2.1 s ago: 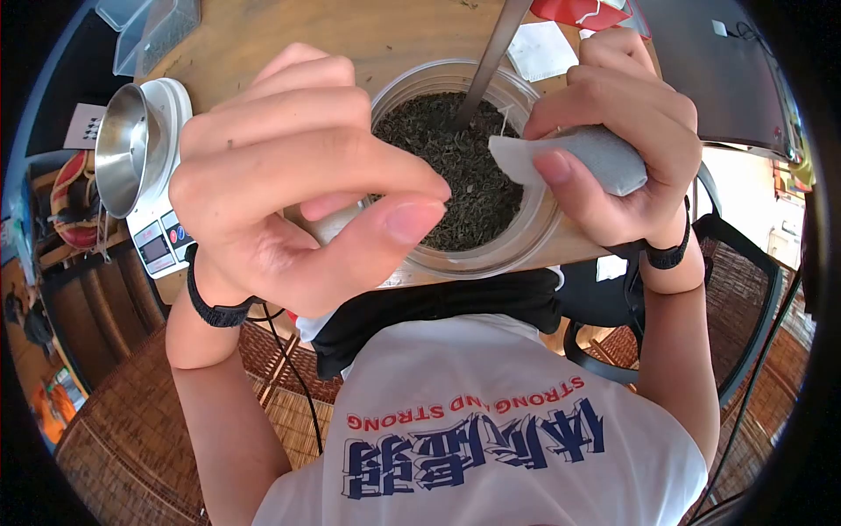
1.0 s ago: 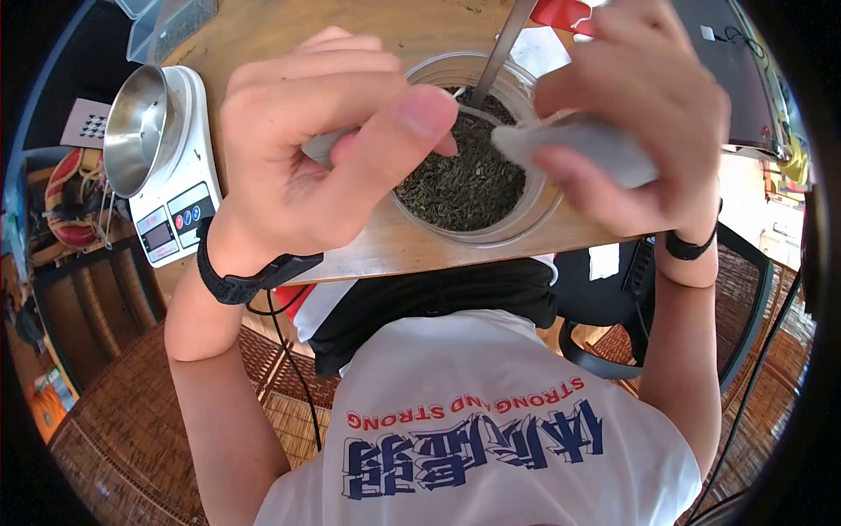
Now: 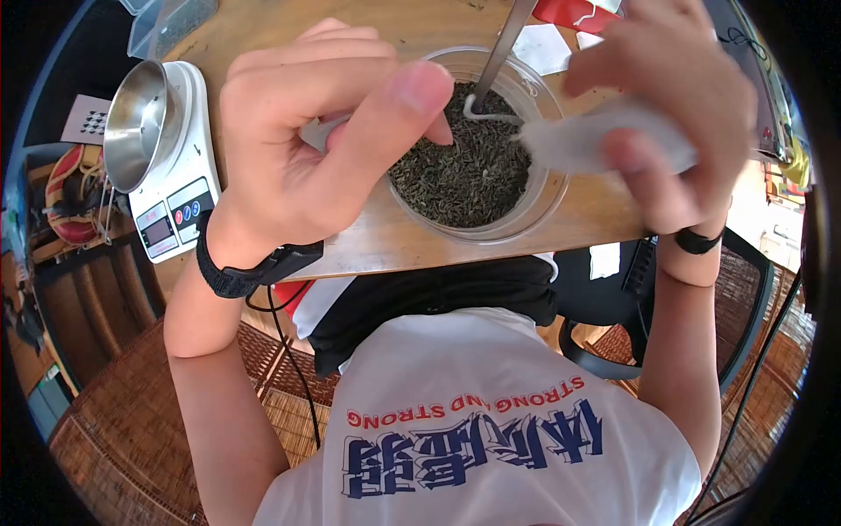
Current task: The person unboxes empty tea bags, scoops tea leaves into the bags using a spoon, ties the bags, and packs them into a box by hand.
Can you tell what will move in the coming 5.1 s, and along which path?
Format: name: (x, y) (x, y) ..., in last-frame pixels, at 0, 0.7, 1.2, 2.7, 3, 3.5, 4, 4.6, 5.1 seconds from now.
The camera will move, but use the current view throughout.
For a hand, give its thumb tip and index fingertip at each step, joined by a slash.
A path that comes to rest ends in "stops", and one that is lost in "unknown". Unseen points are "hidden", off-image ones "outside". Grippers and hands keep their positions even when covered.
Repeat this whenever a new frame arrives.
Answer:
white drawstring tea bag: (605, 142) (614, 77) (553, 141) outside stops
left hand: (425, 85)/(422, 123) (434, 91)/(425, 120) (432, 92)/(424, 121) (452, 85)/(449, 116) (352, 21)/(418, 93) outside/(399, 65) outside outside (395, 8)/outside
right hand: (564, 152)/(585, 108) outside/(588, 56) (589, 133)/(566, 90) outside (749, 157)/(725, 111) (744, 148)/(699, 91) unknown

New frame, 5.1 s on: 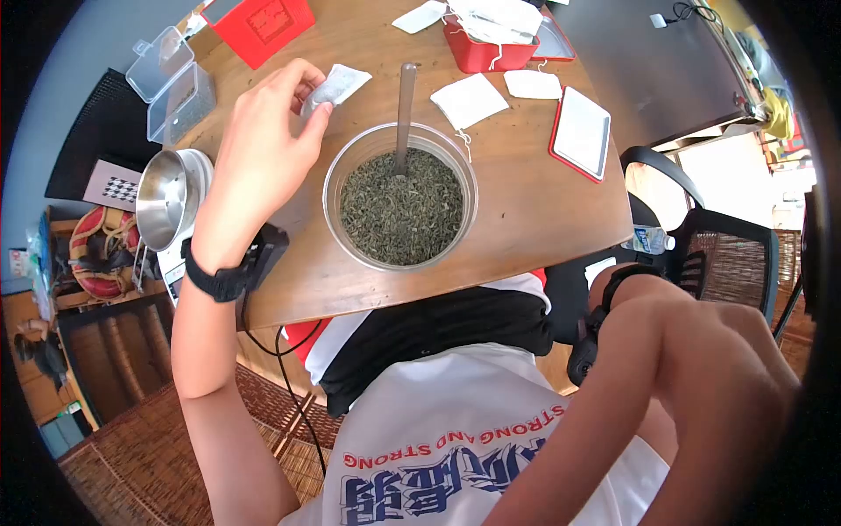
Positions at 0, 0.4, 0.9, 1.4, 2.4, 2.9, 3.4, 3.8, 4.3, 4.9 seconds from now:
white drawstring tea bag: (334, 89) (336, 95) (341, 113) (364, 144) (392, 173) (391, 189) (389, 182) (404, 186) (398, 178) (397, 187)
left hand: (327, 106)/(318, 89) (326, 106)/(320, 90) (328, 124)/(320, 108) (350, 150)/(342, 123) (360, 174)/(350, 144) (374, 184)/(372, 162) (364, 176)/(373, 152) (368, 191)/(377, 174) (366, 177)/(367, 166) (372, 179)/(372, 166)
right hand: (679, 240)/(560, 231) (618, 239)/(486, 244) (631, 199)/(497, 226) (705, 320)/(570, 329) (430, 163)/(420, 150) (418, 174)/(402, 156) (426, 183)/(414, 163) (415, 171)/(413, 159) (445, 101)/(454, 83) (438, 165)/(410, 156)

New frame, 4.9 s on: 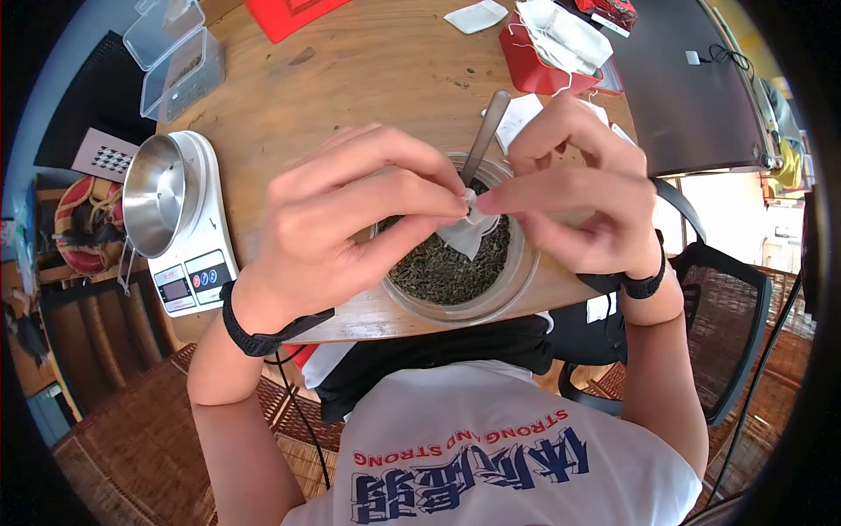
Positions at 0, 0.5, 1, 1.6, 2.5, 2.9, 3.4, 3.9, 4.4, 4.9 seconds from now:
white drawstring tea bag: (468, 229) (464, 242) (456, 226) (462, 264) (561, 216) (539, 214) (603, 248) (520, 231) (609, 38) (585, 21)
left hand: (441, 216)/(451, 206) (438, 229)/(455, 216) (446, 248)/(458, 213) (443, 261)/(455, 242) (436, 259)/(422, 230) (420, 220)/(412, 221) (409, 197)/(406, 214) (418, 202)/(414, 203) (425, 211)/(422, 214) (405, 192)/(407, 201)
right hand: (519, 213)/(499, 204) (519, 236)/(515, 221) (510, 230)/(513, 219) (497, 279)/(502, 239) (544, 264)/(525, 185) (518, 234)/(525, 183) (582, 307)/(584, 199) (510, 262)/(515, 201) (611, 25)/(602, 37) (594, 34)/(596, 31)

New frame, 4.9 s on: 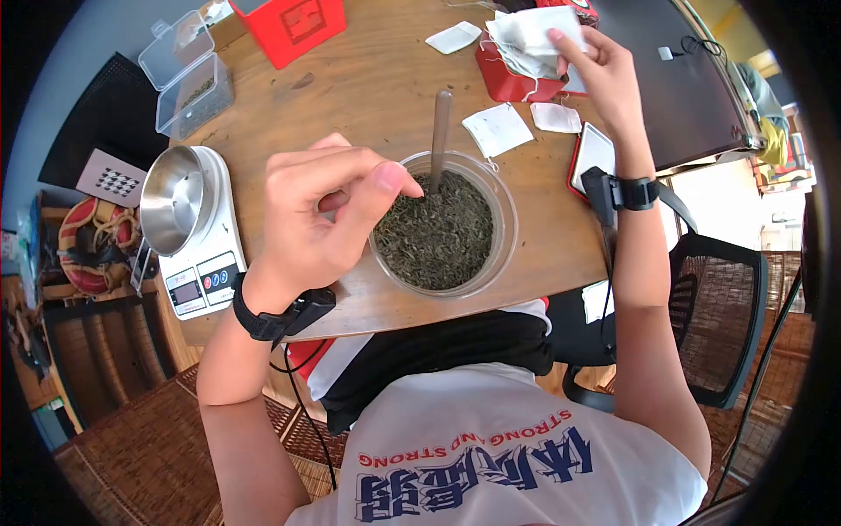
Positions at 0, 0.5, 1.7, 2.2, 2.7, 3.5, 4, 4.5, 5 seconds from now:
white drawstring tea bag: (547, 30) hidden (535, 46) stops
left hand: (394, 174)/(397, 189) (379, 159)/(390, 173) (397, 186)/(403, 192) (468, 433)/(476, 424) (453, 317)/(451, 298) (459, 309)/(462, 289) (466, 317)/(468, 300) (469, 314)/(467, 306) (467, 314)/(464, 307)
right hand: (554, 41)/(559, 39) (541, 69)/(534, 46) (517, 114)/(493, 88) (515, 97)/(499, 107) (509, 107)/(496, 121) (516, 112)/(504, 124) stops

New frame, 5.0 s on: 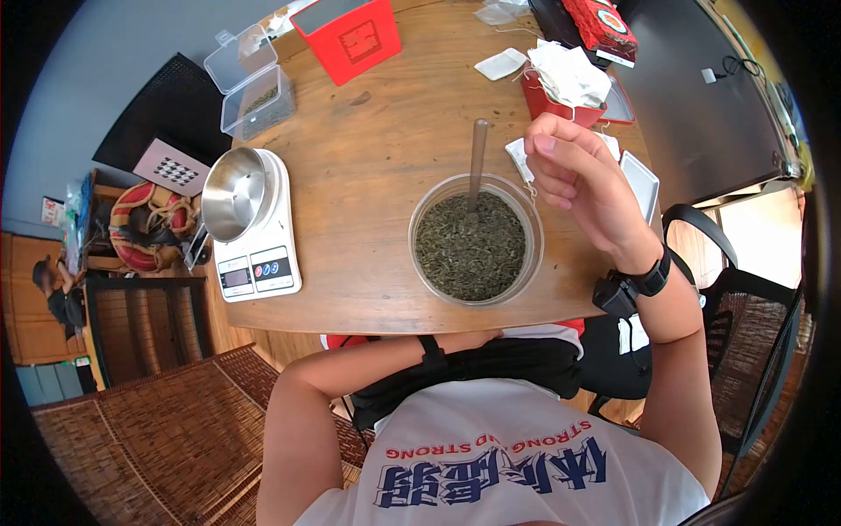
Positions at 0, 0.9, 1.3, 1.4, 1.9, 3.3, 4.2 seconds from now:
small empty white tea bag: (610, 145) (610, 145) hidden hidden hidden (571, 164) (521, 153)
flat square white tea bag: (518, 158) (518, 158) (518, 158) (518, 158) (518, 158) (518, 158) (541, 172)
left hand: (502, 333)/(500, 326) (502, 332)/(502, 323) (502, 332)/(503, 321) (501, 331)/(503, 321) (499, 332)/(504, 318) (412, 210)/(389, 219) (428, 214)/(391, 229)
right hand: (542, 139)/(530, 150) (548, 135)/(534, 146) (552, 131)/(535, 143) (550, 132)/(533, 143) (569, 116)/(549, 130) (582, 168)/(578, 151) (555, 170)/(550, 157)

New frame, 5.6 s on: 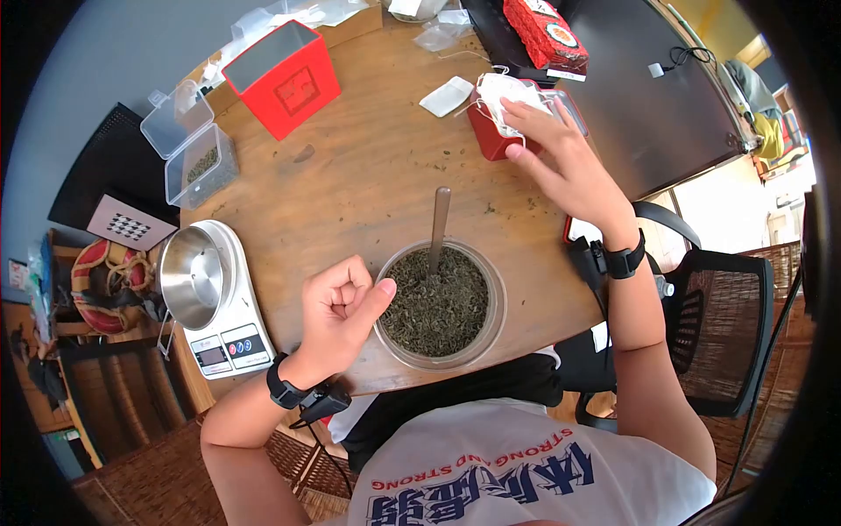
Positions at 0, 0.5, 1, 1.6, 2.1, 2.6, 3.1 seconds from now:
small empty white tea bag: (447, 96) (447, 96) (414, 84) (508, 105) stops
left hand: (387, 279)/(353, 310) (381, 271)/(350, 303) (382, 269)/(355, 302) (387, 272)/(358, 304) (387, 277)/(357, 306) (382, 270)/(352, 300) (376, 259)/(349, 287)
right hand: (514, 152)/(510, 118) (522, 135)/(516, 112) (444, 93)/(443, 87) (569, 122)/(543, 104) (534, 114)/(521, 100) (528, 101)/(512, 76) (393, 466)/(330, 403)

